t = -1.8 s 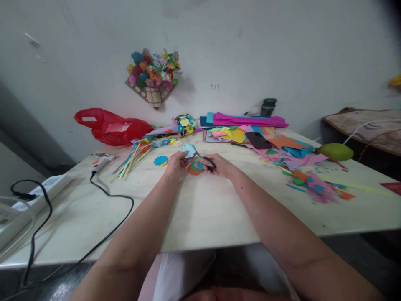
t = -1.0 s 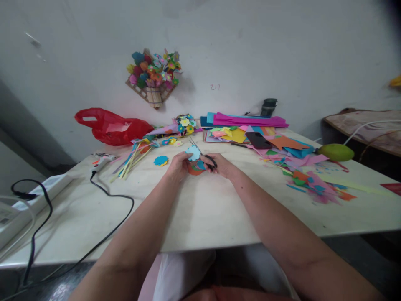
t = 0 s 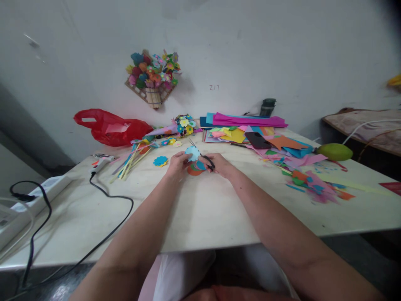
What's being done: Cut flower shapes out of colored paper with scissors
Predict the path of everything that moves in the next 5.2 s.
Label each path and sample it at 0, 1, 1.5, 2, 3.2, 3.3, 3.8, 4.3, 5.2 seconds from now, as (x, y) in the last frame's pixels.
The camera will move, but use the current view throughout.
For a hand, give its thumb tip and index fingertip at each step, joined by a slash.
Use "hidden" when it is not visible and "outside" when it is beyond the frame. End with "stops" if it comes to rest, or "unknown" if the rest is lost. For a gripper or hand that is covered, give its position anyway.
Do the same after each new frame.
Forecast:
light blue paper flower: (193, 154) (197, 160) (200, 163) (197, 159) (190, 153) stops
black-handled scissors: (203, 157) (211, 150) (209, 153) (208, 152) (205, 159) stops
left hand: (192, 155)/(187, 157) (196, 161)/(193, 160) (199, 164)/(197, 163) (198, 160)/(195, 160) (191, 154)/(189, 154) stops
right hand: (198, 159)/(201, 164) (203, 155)/(204, 150) (204, 159)/(203, 152) (202, 160)/(202, 153) (203, 162)/(207, 167) stops

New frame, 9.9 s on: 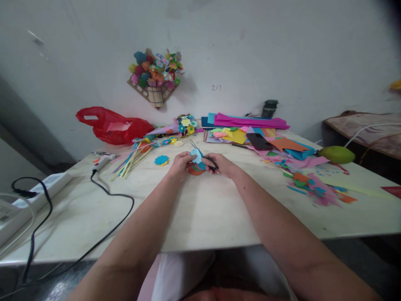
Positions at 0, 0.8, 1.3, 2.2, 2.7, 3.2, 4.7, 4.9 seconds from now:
right hand: (201, 160)/(203, 163) (201, 160)/(203, 163) (200, 161)/(203, 163) (202, 160)/(204, 164) (202, 161)/(203, 164) (201, 161)/(203, 164) (206, 162)/(205, 154) (205, 160)/(206, 154)

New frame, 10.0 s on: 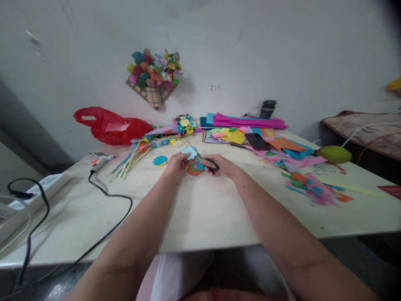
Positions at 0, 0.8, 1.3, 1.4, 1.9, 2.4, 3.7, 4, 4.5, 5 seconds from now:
light blue paper flower: (189, 151) (193, 154) (195, 154) (195, 154) (197, 153) (196, 153) (192, 155) (194, 157) (201, 165) (199, 161)
left hand: (190, 154)/(191, 152) (193, 156)/(192, 154) (196, 155)/(192, 156) (197, 155)/(192, 157) (198, 155)/(195, 157) (197, 154)/(193, 157) (193, 156)/(190, 157) (194, 158)/(192, 159) (201, 167)/(199, 167) (199, 162)/(195, 163)
right hand: (201, 162)/(203, 166) (200, 160)/(203, 165) (201, 158)/(203, 163) (201, 157)/(204, 163) (199, 158)/(203, 162) (198, 159)/(202, 162) (198, 161)/(202, 164) (202, 157)/(204, 158) stops

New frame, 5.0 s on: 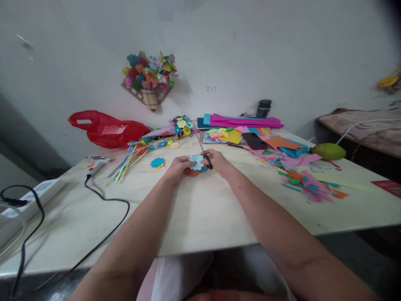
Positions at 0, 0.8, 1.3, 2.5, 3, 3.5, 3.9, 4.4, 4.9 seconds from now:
light blue paper flower: (197, 162) (189, 155) (186, 154) stops
black-handled scissors: (204, 154) (203, 156) (200, 159) stops
left hand: (197, 163)/(192, 165) (189, 156)/(185, 158) stops
right hand: (201, 162)/(201, 155) (200, 159)/(201, 162) (198, 162)/(200, 167) stops

